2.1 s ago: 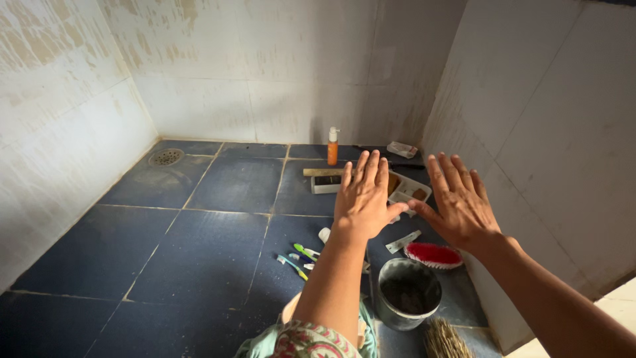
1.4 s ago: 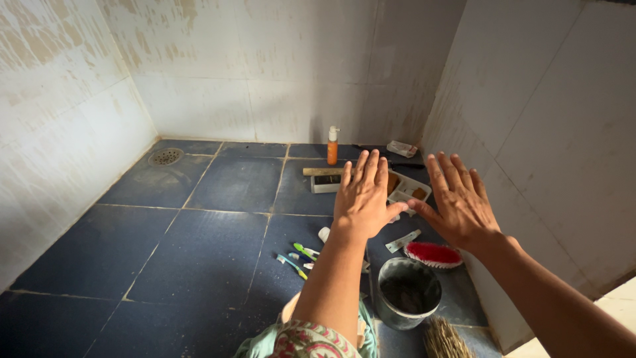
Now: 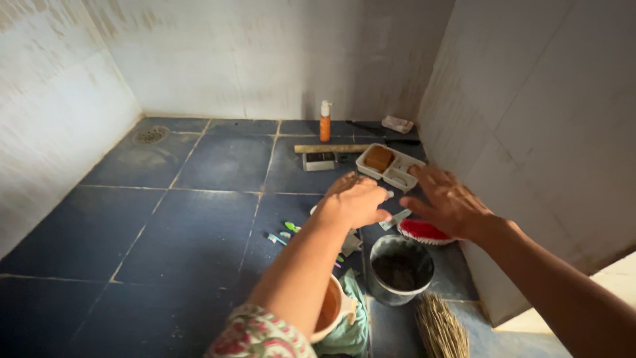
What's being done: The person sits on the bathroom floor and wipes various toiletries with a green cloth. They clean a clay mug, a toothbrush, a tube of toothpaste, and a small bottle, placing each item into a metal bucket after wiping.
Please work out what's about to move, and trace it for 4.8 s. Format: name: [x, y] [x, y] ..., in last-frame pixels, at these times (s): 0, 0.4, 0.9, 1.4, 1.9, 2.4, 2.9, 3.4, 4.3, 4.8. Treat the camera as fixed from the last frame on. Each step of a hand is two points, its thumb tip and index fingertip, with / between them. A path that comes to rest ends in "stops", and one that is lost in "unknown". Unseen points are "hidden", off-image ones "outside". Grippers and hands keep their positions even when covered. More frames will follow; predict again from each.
peach plastic mug: [326, 308] [326, 308] [315, 316] [324, 285] [269, 279] [277, 273] [295, 228] [318, 171] [333, 203] [324, 212]
green cloth: [348, 323] [348, 323] [348, 323] [348, 323] [348, 323] outside [265, 300] [256, 276] [352, 259] [306, 249]
left hand: [389, 218]/[381, 200] [357, 288]/[363, 277] [312, 286]/[322, 276] [316, 238]/[318, 235] [266, 265]/[271, 256] [270, 249]/[263, 234] [316, 226]/[318, 215] [325, 175]/[331, 179] [311, 187]/[318, 189] [329, 197]/[322, 197]
right hand: [405, 204]/[417, 169] [405, 277]/[393, 235] [369, 308]/[348, 274] [352, 293]/[342, 272] [333, 253]/[347, 239] outside [348, 206]/[348, 203] [352, 225]/[364, 193] [423, 193]/[397, 191] [368, 216]/[399, 190]

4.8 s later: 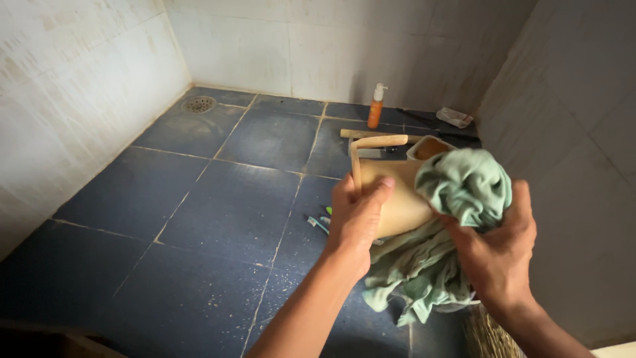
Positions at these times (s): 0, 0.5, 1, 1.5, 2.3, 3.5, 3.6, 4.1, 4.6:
peach plastic mug: [396, 195] [396, 192] [400, 207] [365, 181] [403, 220] [394, 225] [389, 231] [422, 157] [398, 176]
green cloth: [442, 229] [442, 250] [449, 229] [402, 236] [455, 238] [437, 241] [440, 244] [455, 272] [439, 244]
left hand: [390, 181]/[381, 180] [383, 177]/[380, 173] [409, 218]/[413, 198] [374, 198]/[385, 188] [393, 222]/[380, 180] [424, 217]/[404, 202] [410, 213]/[387, 218] [391, 158]/[383, 167] [409, 181]/[384, 185]
right hand: [435, 207]/[474, 183] [447, 204]/[449, 213] [445, 202]/[436, 186] [402, 248]/[410, 212] [450, 224]/[442, 211] [443, 217]/[426, 209] [447, 202]/[425, 200] [474, 198]/[444, 195] [464, 194]/[425, 191]

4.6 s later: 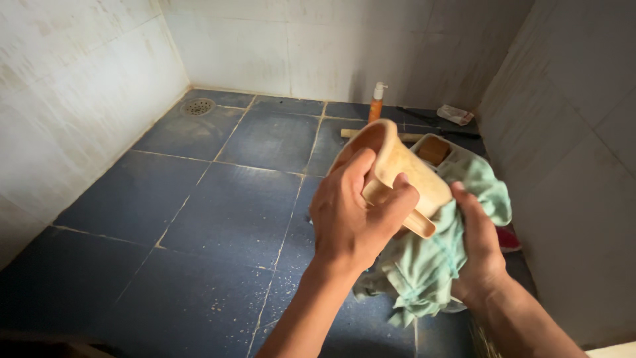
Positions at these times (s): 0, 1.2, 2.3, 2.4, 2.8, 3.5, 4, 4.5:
peach plastic mug: [397, 179] [274, 226] [258, 238] stops
green cloth: [442, 244] [329, 305] stops
left hand: [410, 184]/[384, 188] [313, 257]/[296, 230] [479, 183]/[454, 172] [471, 207]/[457, 190] [502, 232]/[496, 244] [425, 196]/[426, 191] [373, 228]/[374, 230] [396, 218]/[395, 213]
right hand: [466, 195]/[427, 192] [344, 246]/[352, 225] [491, 236]/[497, 224] [510, 249]/[510, 235] [586, 339]/[568, 318] [452, 296]/[447, 252] [442, 277]/[444, 255] [478, 239]/[442, 242]

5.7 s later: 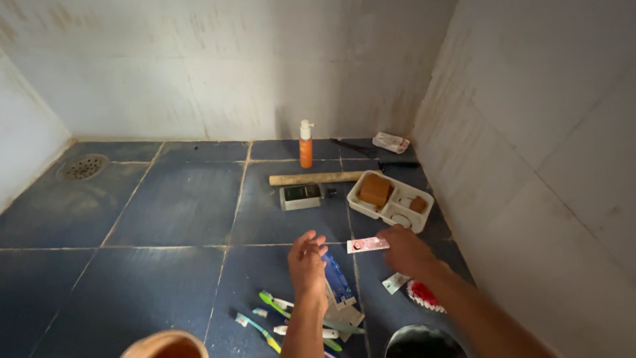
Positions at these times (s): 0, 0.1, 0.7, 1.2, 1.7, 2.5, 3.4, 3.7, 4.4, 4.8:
pink and white cream tube: [369, 244] [365, 246] [366, 245] [294, 265] [300, 325] outside outside [343, 338] [339, 337] [404, 341]
left hand: [313, 243]/[315, 234] [315, 242]/[316, 233] [333, 261]/[328, 253] [306, 271]/[313, 276] [301, 300]/[313, 288] [420, 346]/[441, 342] [363, 320]/[375, 281] [331, 301]/[318, 261] [342, 315]/[360, 287] [384, 356]/[423, 329]
right hand: [391, 256]/[380, 238] [387, 252]/[373, 238] [361, 244]/[362, 238] [317, 333]/[325, 296] outside outside/[457, 332] outside outside outside outside

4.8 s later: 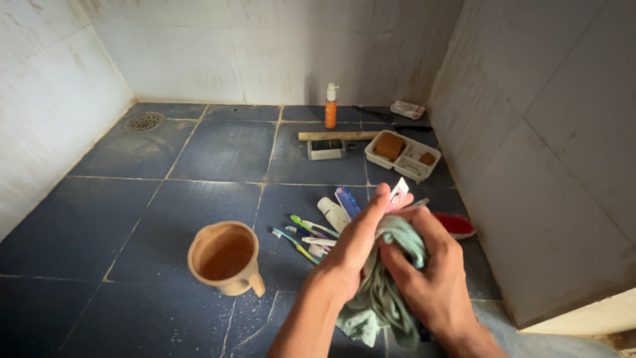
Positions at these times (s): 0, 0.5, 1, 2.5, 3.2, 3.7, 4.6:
green cloth: [383, 283] [384, 292] [395, 271] [349, 289] stops
pink and white cream tube: [396, 197] [384, 207] [396, 212] [439, 266] [428, 255] [510, 291] outside
left hand: [382, 187]/[411, 199] [377, 195]/[396, 212] [404, 212]/[413, 217] [422, 273]/[424, 273] [411, 263]/[418, 266] [530, 282]/[531, 254] outside
right hand: [386, 248]/[392, 227] [383, 252]/[380, 234] [419, 207]/[419, 204] [481, 243]/[470, 237] [455, 268]/[456, 255] [502, 294]/[495, 300] outside

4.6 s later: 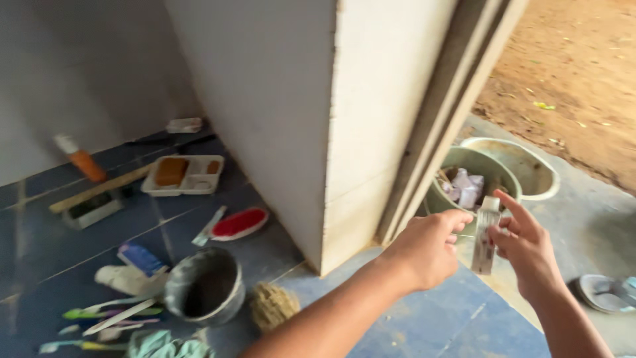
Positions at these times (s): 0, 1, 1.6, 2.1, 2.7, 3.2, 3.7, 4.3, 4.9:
green cloth: [167, 346] [167, 346] [167, 346] [167, 346] [167, 346] [167, 346] [167, 346] [167, 346] [131, 351]
small pale green tube: [209, 226] [209, 226] [209, 226] [209, 226] [220, 234] [175, 225] [109, 259] outside hidden
left hand: [449, 248]/[466, 216] [433, 227]/[447, 207] [282, 217]/[296, 216] [97, 208]/[105, 190] [132, 254]/[136, 241] [148, 249]/[156, 239] [97, 245]/[133, 241] [23, 318]/[29, 329] [48, 303]/[83, 266]
right hand: [490, 232]/[496, 196] [487, 195]/[477, 189] [306, 219]/[288, 223] [214, 218]/[208, 216] [230, 221]/[227, 217] [178, 217]/[180, 211] [118, 264]/[122, 251] outside [178, 304]/[178, 282]

